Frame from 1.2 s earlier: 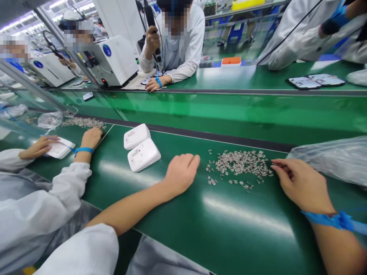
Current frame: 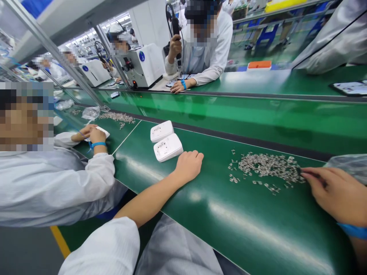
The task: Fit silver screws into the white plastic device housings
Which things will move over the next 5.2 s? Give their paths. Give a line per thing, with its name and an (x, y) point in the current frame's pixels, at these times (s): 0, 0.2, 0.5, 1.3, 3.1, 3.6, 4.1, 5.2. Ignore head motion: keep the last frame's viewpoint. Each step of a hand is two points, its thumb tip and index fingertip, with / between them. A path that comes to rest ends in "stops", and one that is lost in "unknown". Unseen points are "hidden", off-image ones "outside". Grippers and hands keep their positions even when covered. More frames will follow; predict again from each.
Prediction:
white plastic device housing: hidden hidden hidden hidden hidden outside outside (286, 233)
right hand: (307, 175)/(303, 172) (311, 175)/(304, 170) (320, 175)/(312, 169) (319, 164)/(310, 164) (321, 161)/(318, 161) outside (281, 200)/(275, 199) (289, 221)/(279, 223)

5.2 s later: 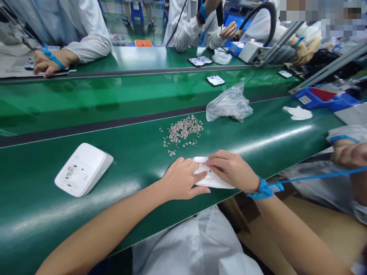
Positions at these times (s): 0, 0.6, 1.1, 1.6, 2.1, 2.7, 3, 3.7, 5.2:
white plastic device housing: (212, 173) (207, 171) (213, 171) (212, 170) (209, 170) (210, 177) (171, 205) (121, 183) (116, 183)
left hand: (210, 193)/(205, 173) (207, 184)/(203, 166) (207, 184)/(204, 165) (206, 182)/(204, 167) (207, 184)/(199, 172) (205, 186)/(195, 178) (161, 205)/(151, 212) (131, 181)/(131, 181) (216, 161)/(213, 166)
right hand: (208, 163)/(205, 167) (210, 164)/(205, 162) (215, 169)/(206, 166) (214, 171)/(205, 170) (208, 161)/(208, 157) (204, 159)/(207, 155) (215, 162)/(213, 157) (212, 159)/(209, 161) (220, 158)/(214, 161)

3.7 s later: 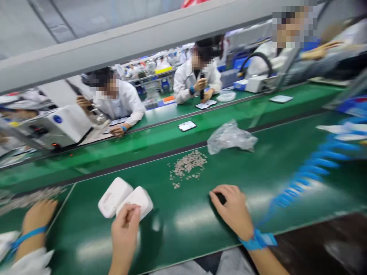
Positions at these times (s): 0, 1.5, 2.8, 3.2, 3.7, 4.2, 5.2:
white plastic device housing: hidden outside (272, 178) (213, 184) (193, 197) stops
left hand: (141, 202)/(143, 204) (215, 192)/(216, 199) (222, 205)/(221, 209) (226, 216)/(231, 203) (206, 213)/(204, 209) (205, 211)/(203, 214) (202, 205)/(201, 199)
right hand: (213, 191)/(214, 193) (217, 190)/(217, 193) (288, 183)/(282, 183) (234, 177)/(227, 178) (207, 187)/(202, 186) (206, 189)/(209, 193) (204, 191)/(206, 194)

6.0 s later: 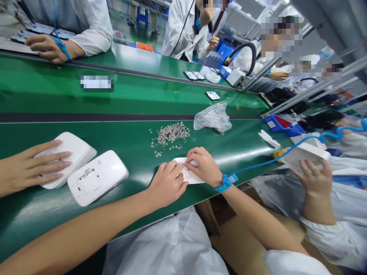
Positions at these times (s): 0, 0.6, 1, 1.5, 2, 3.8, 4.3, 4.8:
white plastic device housing: (188, 170) (185, 170) (188, 170) (189, 170) (188, 171) (166, 206) (144, 194) (122, 187)
left hand: (187, 181)/(182, 177) (187, 181)/(183, 178) (185, 182)/(183, 177) (186, 181)/(183, 179) (185, 182)/(182, 180) (156, 208)/(158, 208) (129, 189)/(102, 175) (108, 184)/(87, 171)
right hand: (186, 163)/(188, 164) (189, 168)/(188, 170) (190, 174)/(185, 173) (190, 173)/(183, 172) (189, 160)/(186, 162) unknown

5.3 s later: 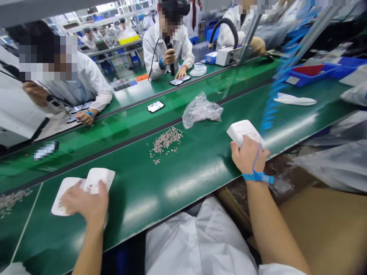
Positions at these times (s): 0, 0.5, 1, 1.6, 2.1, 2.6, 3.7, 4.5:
white plastic device housing: (245, 135) (192, 162) (195, 161) (195, 161) (189, 165) (189, 166) stops
left hand: (101, 179)/(82, 178) (156, 165)/(155, 163) (155, 164)/(158, 166) (152, 168)/(155, 168) (195, 181)/(189, 172) (192, 180)/(184, 178) (190, 178)/(184, 173) (179, 162)/(182, 167)
right hand: (233, 142)/(242, 137) (176, 165)/(178, 165) (167, 162)/(162, 165) (155, 168)/(156, 165) (188, 157)/(190, 159) (180, 161)/(185, 162) (188, 165)/(180, 163) (185, 161)/(184, 165)

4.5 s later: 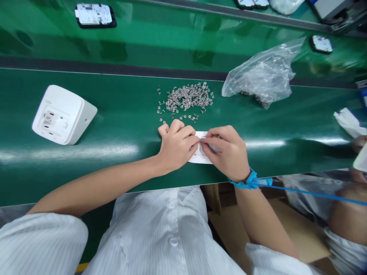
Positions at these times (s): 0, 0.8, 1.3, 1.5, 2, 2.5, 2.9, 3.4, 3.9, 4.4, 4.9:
white plastic device housing: (202, 147) (201, 147) (202, 149) (202, 149) (207, 157) (107, 173) (87, 174) (85, 125) (86, 122) stops
white plastic device housing: hidden (281, 150) (281, 150) (281, 150) (281, 150) (281, 150) (281, 150) (281, 150) (278, 143) (213, 160) (206, 159)
left hand: (195, 137)/(194, 144) (195, 137)/(190, 147) (196, 138)/(191, 140) (196, 136)/(189, 144) (196, 177)/(202, 159) (109, 202)/(109, 187) (91, 200)/(88, 185) (116, 150)/(100, 130) (200, 168)/(207, 157) (201, 179)/(212, 162) (199, 174)/(208, 163)
right hand: (205, 141)/(201, 144) (205, 142)/(199, 145) (205, 138)/(202, 135) (206, 138)/(202, 135) (263, 135)/(269, 128) (165, 149)/(159, 143) (124, 136)/(126, 139) (254, 136)/(246, 133) (288, 147)/(278, 144) (231, 145)/(229, 142) (214, 147)/(207, 148)

